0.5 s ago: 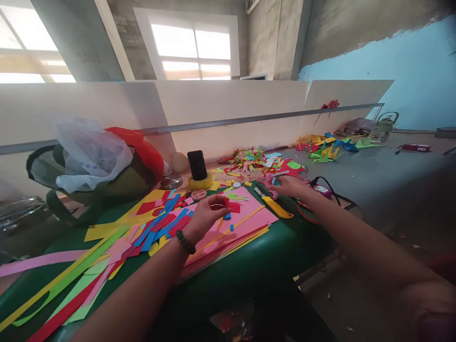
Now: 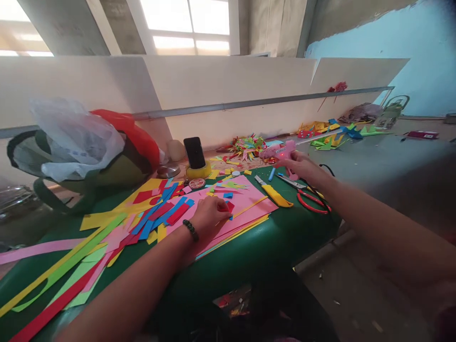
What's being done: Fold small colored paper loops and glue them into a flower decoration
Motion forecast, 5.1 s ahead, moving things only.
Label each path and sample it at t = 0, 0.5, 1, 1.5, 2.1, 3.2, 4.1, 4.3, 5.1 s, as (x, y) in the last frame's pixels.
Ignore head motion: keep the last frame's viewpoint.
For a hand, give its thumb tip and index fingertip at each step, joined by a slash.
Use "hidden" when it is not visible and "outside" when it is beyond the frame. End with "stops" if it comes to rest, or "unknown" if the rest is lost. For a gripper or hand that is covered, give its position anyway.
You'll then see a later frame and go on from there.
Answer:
pink hot glue gun: (280, 152) (253, 191) (245, 198) (247, 198) (247, 198) hidden (272, 169) stops
short red paper strip: (227, 209) (224, 217) (224, 218) (224, 217) (223, 219) (206, 171) (205, 174) stops
left hand: (229, 214)/(228, 214) (226, 215)/(230, 218) (225, 217)/(229, 220) (223, 217)/(229, 222) (222, 217)/(227, 222) (201, 180)/(210, 177) (208, 178)/(201, 179) (209, 178)/(197, 179) (209, 176)/(196, 175)
right hand: (274, 163)/(279, 168) (251, 205)/(267, 204) (247, 210)/(258, 212) (246, 210)/(254, 213) (247, 210)/(254, 212) (241, 180)/(246, 188) (208, 178)/(212, 182) (207, 180)/(211, 183) (211, 182)/(212, 181)

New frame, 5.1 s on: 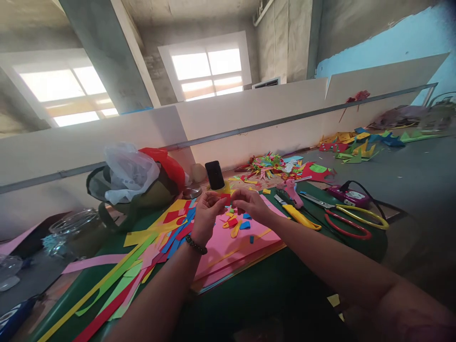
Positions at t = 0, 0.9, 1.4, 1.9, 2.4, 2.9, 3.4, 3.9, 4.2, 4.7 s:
pink hot glue gun: (291, 189) (291, 189) (291, 189) (291, 189) (291, 189) (291, 189) (291, 189) (291, 189) (293, 185) (279, 179)
short red paper strip: (226, 199) (230, 202) (253, 221) stops
short red paper strip: hidden hidden hidden hidden (202, 215) (201, 210) (221, 203) (225, 198) (235, 206) (225, 236)
left hand: (229, 198)/(217, 196) (237, 205)/(227, 195) (214, 207)/(209, 206) (206, 233)/(201, 230) (203, 230)/(200, 227) (208, 209)/(203, 210) (229, 203)/(224, 207) (234, 206)/(226, 206) (240, 212)/(236, 216) (228, 244)/(220, 235)
right hand: (231, 202)/(232, 201) (235, 204)/(235, 194) (251, 216)/(243, 206) (247, 202)/(248, 200) (246, 184)/(247, 185) (240, 191)/(239, 190) (224, 213)/(224, 216) (269, 206)/(280, 205) (281, 196)/(293, 199) (277, 191)/(289, 197)

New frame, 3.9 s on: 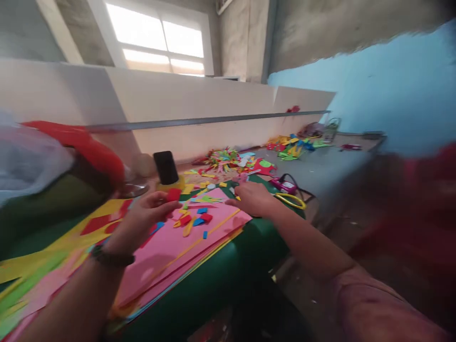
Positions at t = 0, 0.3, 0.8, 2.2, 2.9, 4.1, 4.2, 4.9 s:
pink hot glue gun: (242, 178) (245, 180) (232, 173) (191, 229) (221, 178) (240, 184) stops
short red paper strip: (173, 196) (186, 204) (174, 239) (171, 247) (162, 240) (167, 196) (170, 198) (175, 201)
left hand: (184, 204)/(175, 205) (191, 211)/(187, 215) (177, 248)/(169, 239) (174, 256)/(169, 241) (169, 246)/(162, 239) (170, 202)/(165, 205) (173, 204)/(169, 206) (179, 208)/(178, 212)
right hand: (223, 201)/(233, 199) (235, 190)/(245, 192) (230, 186)/(241, 191) (198, 238)/(215, 234) (217, 189)/(228, 195) (173, 202)/(174, 205) (173, 201)/(178, 203) (177, 199)/(185, 202)

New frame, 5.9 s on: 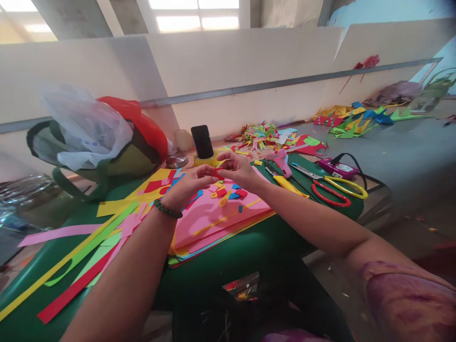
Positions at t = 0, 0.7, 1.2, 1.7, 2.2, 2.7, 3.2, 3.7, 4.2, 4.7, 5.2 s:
short red paper strip: (217, 174) (217, 176) (213, 175) (228, 173) (224, 176) (225, 183) hidden hidden hidden hidden hidden
short blue paper strips: hidden hidden hidden hidden hidden hidden hidden hidden (190, 194) (184, 188) (186, 177)
left hand: (219, 180)/(219, 177) (219, 181)/(217, 180) (214, 179)/(210, 177) (206, 178)/(200, 179) (193, 204)/(190, 196) (203, 183)/(198, 181) (212, 181)/(211, 181) (209, 178)/(202, 183) (194, 192)/(188, 192) (192, 179)/(185, 175) (192, 160)/(184, 166)
right hand: (215, 172)/(218, 161) (219, 175)/(218, 161) (223, 162)/(225, 159) (230, 173)/(223, 162) (230, 173)/(229, 174) (224, 182)/(222, 176) (232, 163)/(226, 160) (228, 168)/(224, 167) (235, 157)/(230, 154) (230, 163)/(226, 162) (221, 170)/(216, 169)

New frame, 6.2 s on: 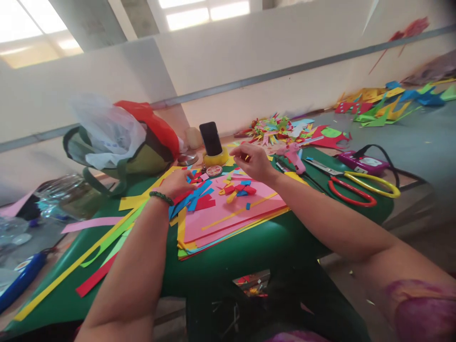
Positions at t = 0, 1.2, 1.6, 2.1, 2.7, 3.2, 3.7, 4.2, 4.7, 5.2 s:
pink hot glue gun: (291, 155) (291, 155) (292, 154) (302, 135) (252, 192) (252, 193) (275, 169) (291, 152) (291, 154) (291, 156)
short red paper strip: (190, 178) (210, 174) (241, 189) (229, 208) (227, 209) (227, 210) (226, 209) (216, 172) (219, 167) (222, 166)
left hand: (200, 190)/(197, 185) (215, 172)/(208, 172) (238, 196)/(238, 187) (234, 210)/(226, 207) (234, 211)/(226, 207) (234, 211)/(225, 208) (232, 211)/(224, 208) (216, 172)/(212, 171) (217, 168)/(211, 166) (224, 172)/(220, 173)
right hand: (235, 158)/(230, 158) (229, 169)/(224, 168) (285, 166)/(307, 170) (291, 147)/(296, 151) (249, 206)/(273, 204) (252, 208)/(273, 206) unknown

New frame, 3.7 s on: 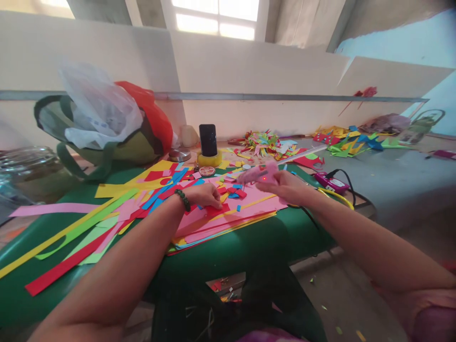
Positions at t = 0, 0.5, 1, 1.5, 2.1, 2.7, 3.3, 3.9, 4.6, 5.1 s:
pink hot glue gun: (266, 177) (279, 165) (280, 166) stops
short red paper strip: (217, 209) (214, 171) (217, 167) (220, 166) (223, 168) (223, 170) (225, 172) (227, 173) (235, 177) (235, 177)
left hand: (224, 211)/(216, 207) (216, 170)/(211, 169) (216, 167)/(210, 165) (224, 172)/(218, 172) (225, 174)/(222, 176) (225, 175)/(222, 178) (228, 175)/(226, 176) (225, 173)/(221, 177) (192, 196)/(187, 190) (210, 190)/(209, 186)

